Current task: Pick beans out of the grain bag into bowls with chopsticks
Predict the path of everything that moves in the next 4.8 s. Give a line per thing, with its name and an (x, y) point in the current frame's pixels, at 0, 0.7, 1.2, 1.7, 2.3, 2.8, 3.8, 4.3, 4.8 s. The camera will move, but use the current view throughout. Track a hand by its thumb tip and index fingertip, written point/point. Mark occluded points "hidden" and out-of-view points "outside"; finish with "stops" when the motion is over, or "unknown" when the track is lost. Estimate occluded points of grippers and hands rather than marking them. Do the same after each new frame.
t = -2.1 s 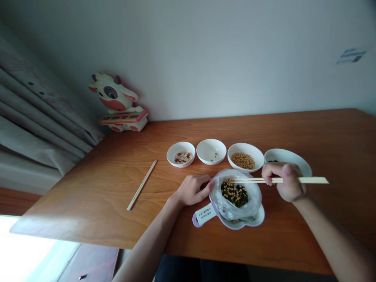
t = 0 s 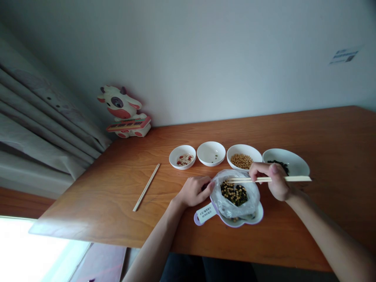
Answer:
pair of light wooden chopsticks: (269, 179) (269, 179) (276, 175) (309, 163) (280, 173) (268, 177) (270, 176) stops
right hand: (271, 168)/(256, 184) (273, 167)/(256, 185) (289, 157)/(264, 181) (344, 147)/(297, 162) (292, 152)/(273, 179) (268, 162)/(257, 182) (275, 160)/(264, 182) (271, 162)/(262, 183) (270, 160)/(263, 182)

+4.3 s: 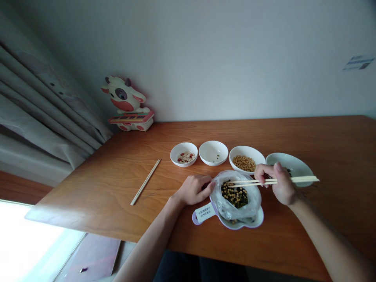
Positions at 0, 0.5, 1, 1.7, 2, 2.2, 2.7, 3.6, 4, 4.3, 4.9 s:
pair of light wooden chopsticks: (273, 182) (275, 181) (278, 181) (307, 173) (307, 174) (306, 174) (307, 173) (272, 181) (270, 180) stops
right hand: (276, 166)/(264, 186) (275, 164)/(265, 186) (279, 163)/(268, 186) (348, 160)/(300, 173) (355, 164)/(301, 173) (356, 164)/(299, 172) (347, 160)/(298, 170) (288, 162)/(264, 184) (284, 161)/(262, 183) (286, 162)/(261, 183) (281, 161)/(261, 183)

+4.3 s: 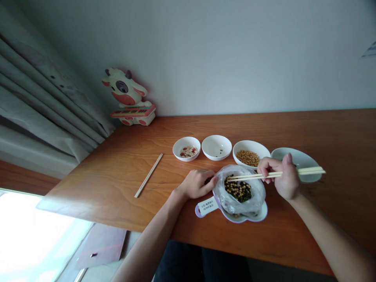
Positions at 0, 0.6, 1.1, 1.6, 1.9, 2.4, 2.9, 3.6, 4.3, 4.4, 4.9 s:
pair of light wooden chopsticks: (276, 174) (275, 174) (275, 175) (277, 175) (283, 175) (308, 165) (313, 164) (282, 176) (281, 178) (283, 178) (279, 178)
right hand: (294, 156)/(266, 178) (289, 155)/(266, 178) (285, 156)/(266, 179) (283, 158)/(266, 181) (297, 154)/(273, 179) (361, 149)/(308, 165) (358, 146)/(307, 164) (289, 157)/(271, 180) (287, 162)/(269, 183) stops

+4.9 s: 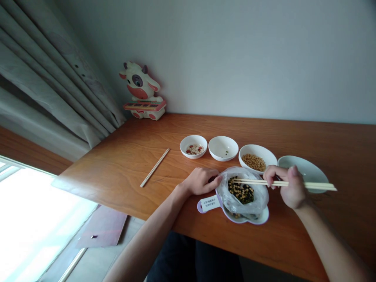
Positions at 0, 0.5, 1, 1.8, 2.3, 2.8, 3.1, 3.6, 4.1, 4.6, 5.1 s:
pair of light wooden chopsticks: (284, 184) (283, 184) (295, 180) (317, 172) (314, 173) (286, 184) (282, 180) (283, 182) (273, 186) (278, 188) (281, 185)
right hand: (293, 168)/(272, 187) (291, 168)/(271, 187) (323, 161)/(286, 182) outside/(320, 172) (373, 168)/(313, 171) (305, 165)/(276, 187) (300, 165)/(270, 182) (300, 165)/(273, 184) (273, 171)/(261, 191) (275, 171)/(266, 194) (278, 169)/(269, 190)

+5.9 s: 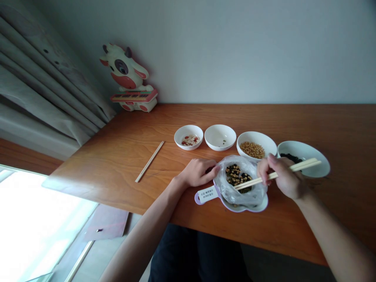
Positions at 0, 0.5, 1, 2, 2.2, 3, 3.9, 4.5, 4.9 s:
pair of light wooden chopsticks: (277, 174) (276, 174) (296, 166) (292, 167) (292, 168) (296, 167) (297, 168) (292, 168) (300, 166)
right hand: (271, 157)/(266, 183) (270, 159)/(264, 181) (300, 146)/(281, 172) (291, 148)/(274, 173) (293, 147)/(274, 174) (305, 144)/(281, 174) (312, 145)/(282, 174) (305, 147)/(280, 174) (325, 143)/(288, 172)

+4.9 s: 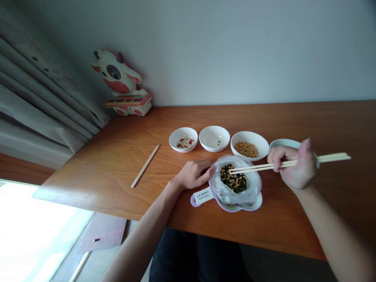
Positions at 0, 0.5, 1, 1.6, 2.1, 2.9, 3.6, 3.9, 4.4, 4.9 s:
pair of light wooden chopsticks: (290, 164) (321, 157) (318, 156) (328, 151) (285, 167) (285, 174) (294, 173) (292, 171) (285, 173) (282, 168)
right hand: (310, 140)/(280, 170) (364, 139)/(308, 156) (360, 141)/(305, 154) (369, 130)/(317, 149) (298, 145)/(273, 176) (294, 155)/(274, 179) (304, 155)/(281, 178) (303, 153)/(277, 175) (295, 159)/(272, 177) (269, 156)/(268, 173)

